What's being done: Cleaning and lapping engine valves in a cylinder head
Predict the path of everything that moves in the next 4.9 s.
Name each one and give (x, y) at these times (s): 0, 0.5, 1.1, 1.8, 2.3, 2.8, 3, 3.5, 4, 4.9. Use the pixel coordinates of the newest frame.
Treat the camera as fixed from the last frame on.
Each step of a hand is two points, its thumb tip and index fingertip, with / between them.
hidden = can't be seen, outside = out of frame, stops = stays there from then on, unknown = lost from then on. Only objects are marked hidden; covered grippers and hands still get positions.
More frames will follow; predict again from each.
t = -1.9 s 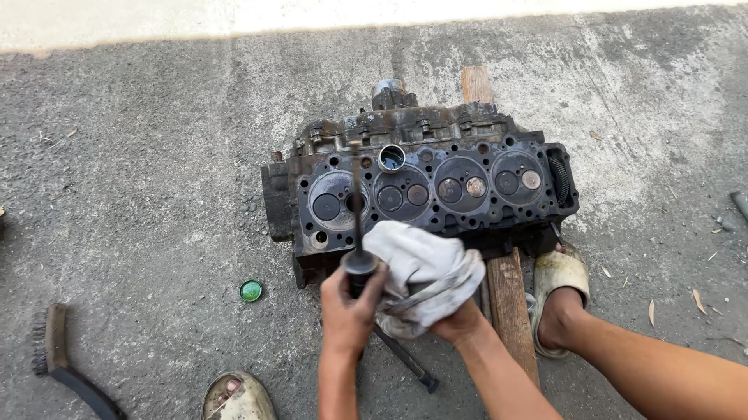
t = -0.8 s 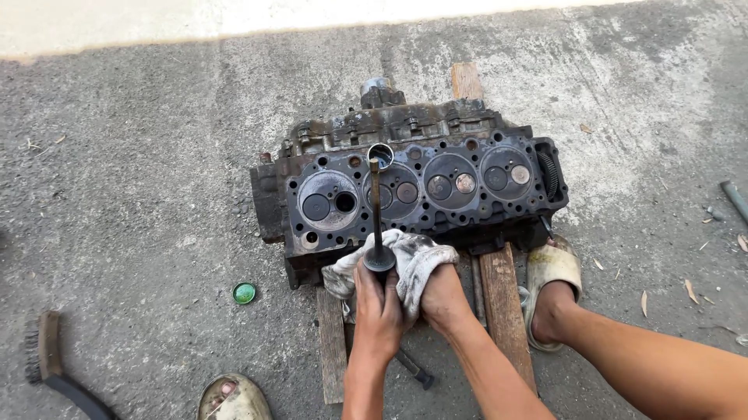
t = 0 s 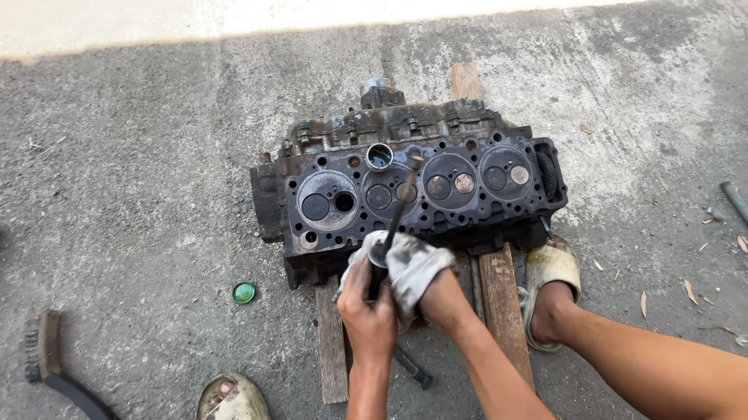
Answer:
engine valve on a lapping stick: (382, 252) (381, 268) (377, 272) (393, 286) (353, 259) (337, 208) (335, 196) (302, 191) (299, 187) (309, 178)
stained white rag: (406, 266) (411, 271) (406, 278) (413, 272) (418, 304) (409, 298) (414, 300) (418, 301) (433, 291) (419, 283)
left hand: (384, 285)/(378, 252) (397, 292)/(389, 270) (379, 290)/(386, 302) (389, 299)/(406, 313) (371, 277)/(370, 257) (363, 223)/(351, 205) (354, 217)/(351, 193) (325, 212)/(327, 189) (317, 207)/(320, 185) (329, 195)/(331, 178)
right hand: (408, 306)/(403, 306) (418, 309)/(414, 309) (418, 327)/(416, 327) (434, 322)/(432, 322) (438, 365)/(437, 362) (435, 359)/(436, 357) (442, 363)/(443, 360) (402, 348)/(420, 343) (461, 295)/(495, 293) (404, 171)/(405, 162)

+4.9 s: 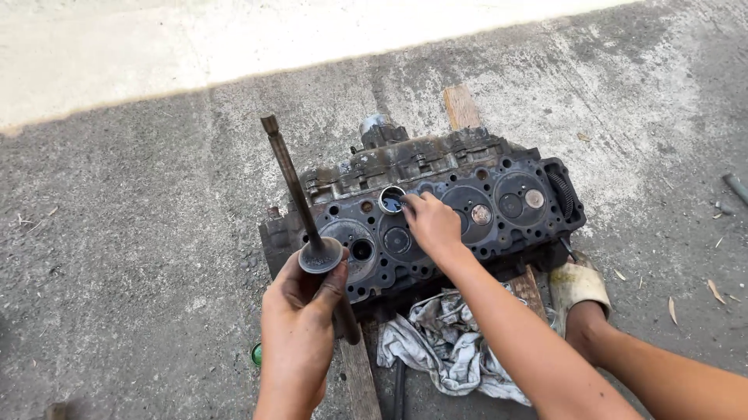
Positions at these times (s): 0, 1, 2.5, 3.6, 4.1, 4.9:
engine valve on a lapping stick: (319, 253) (335, 246) (341, 251) (333, 245) (332, 227) (349, 230)
small white tin of grinding paste: (393, 199) (399, 200) (399, 199) (420, 215) (437, 228) (440, 244)
left hand: (343, 271)/(342, 248) (356, 267)/(358, 246) (363, 275)/(367, 256) (344, 259)/(331, 257) (346, 239)/(329, 241) (349, 255)/(327, 244)
right hand: (406, 209)/(406, 200) (417, 197)/(426, 199) (409, 193)/(412, 191) (426, 214)/(424, 213) (442, 231)/(439, 228) (440, 239)/(437, 238)

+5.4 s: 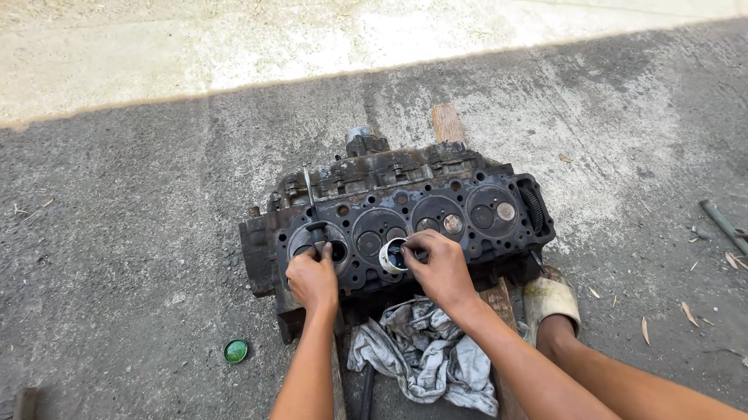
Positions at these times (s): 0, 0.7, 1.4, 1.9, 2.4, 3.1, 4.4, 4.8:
small white tin of grinding paste: (396, 255) (397, 261) (383, 285) (372, 279) (363, 280) (367, 279) (387, 289) (388, 291)
left hand: (328, 250)/(320, 255) (366, 281)/(342, 236) (390, 309)/(378, 265) (378, 296)/(365, 264) (363, 289)/(352, 265) (363, 293)/(358, 263) (398, 318)/(387, 267) (401, 320)/(390, 270)
right hand: (406, 248)/(403, 247) (409, 251)/(405, 252) (391, 285)/(390, 279) (379, 294)/(379, 288) (368, 298)/(368, 298) (377, 300)/(379, 305) (400, 277)/(416, 282) (411, 289)/(416, 294)

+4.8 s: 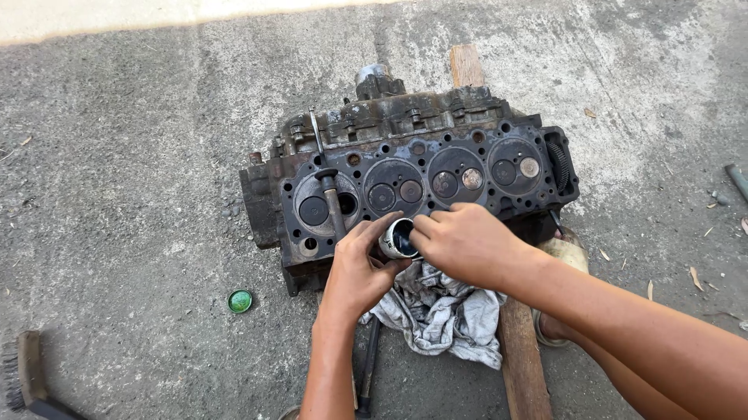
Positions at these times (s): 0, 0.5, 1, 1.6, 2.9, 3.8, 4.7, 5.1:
small white tin of grinding paste: (399, 238) (398, 241) (404, 246) (406, 255) (403, 252) (406, 251) (414, 253) (412, 263)
left hand: (410, 268)/(402, 216) (411, 272)/(404, 220) (409, 277)/(404, 227) (420, 288)/(410, 238) (414, 284)/(410, 232) (408, 282)/(414, 231) (422, 283)/(416, 234) (413, 285)/(423, 258)
right hand: (423, 236)/(427, 242) (414, 241)/(422, 246) (428, 222)/(431, 230) (420, 235)/(429, 245) (425, 263)/(430, 265) (443, 259)/(445, 256) (426, 232)/(424, 230) (437, 239)/(440, 245)

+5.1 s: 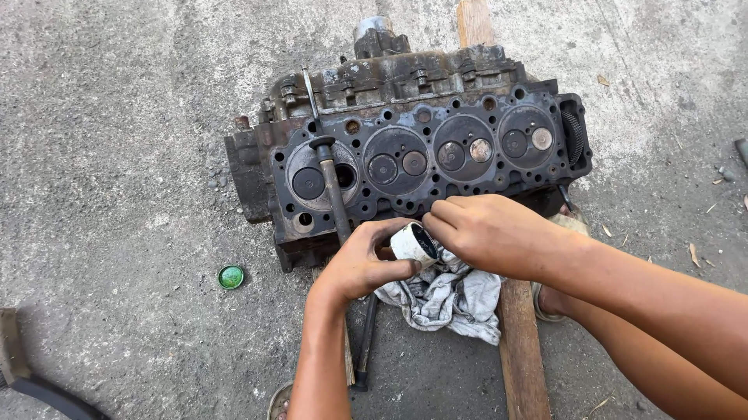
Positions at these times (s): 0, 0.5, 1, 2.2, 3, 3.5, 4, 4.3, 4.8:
small white tin of grinding paste: (414, 245) (399, 238) (407, 233) stops
left hand: (415, 268)/(424, 239) (391, 244)/(416, 220) (394, 205)/(424, 237) (402, 212)/(412, 227) (400, 204)/(415, 239) (398, 206)/(418, 237) (407, 209)/(418, 235) (406, 210)/(420, 234) (405, 213)/(417, 241)
right hand: (442, 221)/(445, 228) (440, 242)/(446, 239) (427, 218)/(441, 226) (445, 250)/(442, 245) (429, 220)/(434, 218) (429, 229)/(430, 227) (449, 220)/(448, 223) (447, 220)/(445, 222) (424, 245)/(435, 242)

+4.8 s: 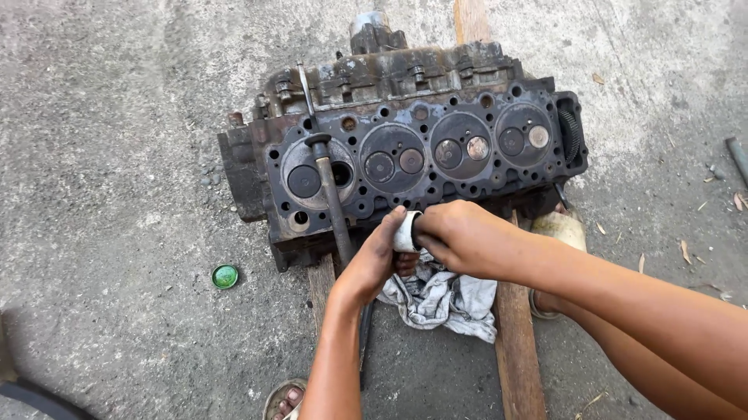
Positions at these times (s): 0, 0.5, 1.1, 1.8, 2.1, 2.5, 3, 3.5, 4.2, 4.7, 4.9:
left hand: (402, 208)/(413, 236) (397, 205)/(414, 227) (394, 201)/(416, 229) (386, 199)/(412, 239) (384, 199)/(408, 238) (388, 202)/(408, 242) (379, 196)/(402, 239) stops
right hand: (421, 240)/(432, 238) (430, 233)/(432, 235) (420, 225)/(423, 233) (437, 234)/(428, 232) (434, 232)/(423, 225) (427, 233)/(423, 232) (426, 226)/(431, 232) (426, 207)/(435, 219) (428, 201)/(437, 213) (419, 207)/(434, 215) (421, 232)/(430, 228)

